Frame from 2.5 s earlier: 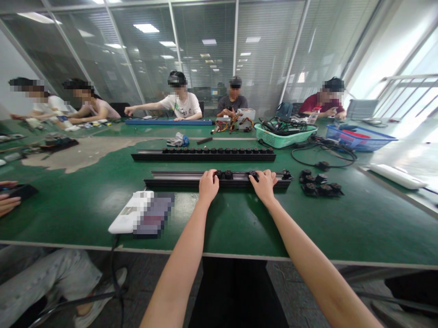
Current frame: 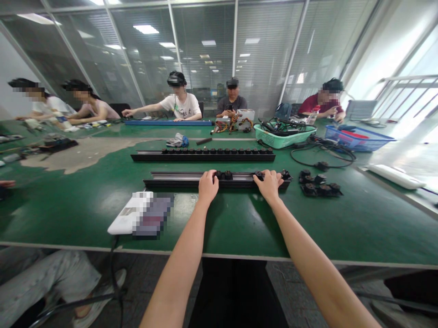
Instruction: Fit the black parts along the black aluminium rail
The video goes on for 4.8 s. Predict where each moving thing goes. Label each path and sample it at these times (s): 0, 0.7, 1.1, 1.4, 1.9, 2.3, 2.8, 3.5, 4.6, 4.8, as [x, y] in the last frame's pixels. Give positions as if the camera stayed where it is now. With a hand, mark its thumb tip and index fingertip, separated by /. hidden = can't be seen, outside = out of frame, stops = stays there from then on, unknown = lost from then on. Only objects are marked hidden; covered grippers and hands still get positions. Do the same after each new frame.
right hand: [256, 176]/[261, 174] [258, 176]/[262, 175] [259, 176]/[263, 175] [259, 176]/[264, 174] [260, 176]/[265, 174] [261, 176]/[266, 175] [262, 176]/[267, 175] stops

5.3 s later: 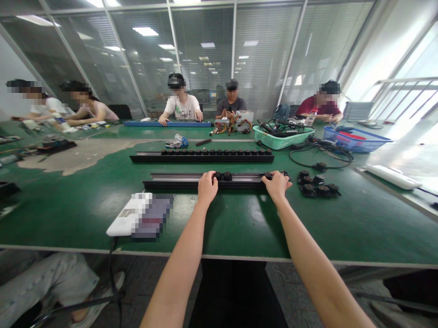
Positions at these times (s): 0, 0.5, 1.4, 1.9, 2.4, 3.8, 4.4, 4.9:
black plastic socket module: [269, 176] [270, 176] [272, 176] [273, 176] [274, 176] [278, 176] stops
right hand: [265, 177]/[270, 176] [266, 177]/[271, 176] [268, 177]/[273, 176] [268, 177]/[273, 176] [270, 177]/[275, 176] [273, 177]/[278, 176] stops

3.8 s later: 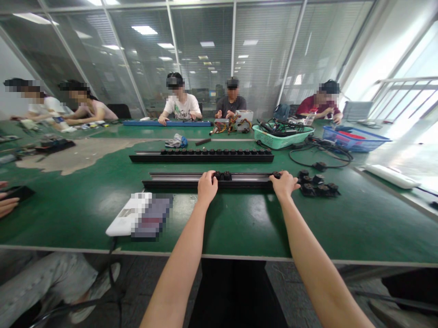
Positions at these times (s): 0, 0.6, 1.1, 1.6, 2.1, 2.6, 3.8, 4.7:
black plastic socket module: [277, 176] [279, 175] [280, 175] [282, 175] [283, 175] [285, 175] [290, 175] [300, 180]
right hand: [272, 177]/[278, 175] [275, 177]/[280, 176] [275, 177]/[280, 175] [277, 177]/[282, 175] [278, 177]/[284, 175] [280, 177]/[285, 176] [285, 177]/[289, 176] [297, 182]/[301, 179]

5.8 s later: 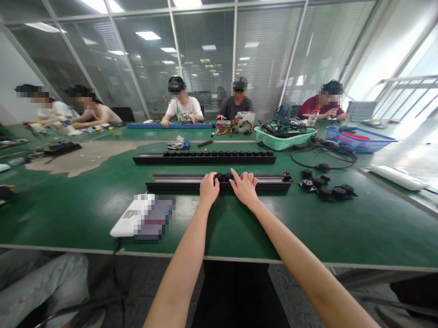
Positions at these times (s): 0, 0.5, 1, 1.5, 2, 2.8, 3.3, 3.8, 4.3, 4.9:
black plastic socket module: [229, 177] [229, 177] [230, 177] [233, 178] [234, 177] [235, 177] [237, 177] [238, 177] [239, 177] [242, 177]
right hand: [232, 181]/[233, 171] [232, 179]/[231, 173] [233, 178]/[231, 173] [235, 177]/[233, 174] [235, 179]/[235, 173] [233, 178]/[235, 174] [235, 178]/[238, 175] [235, 178]/[238, 174] [236, 178]/[238, 175] [240, 177]/[241, 175]

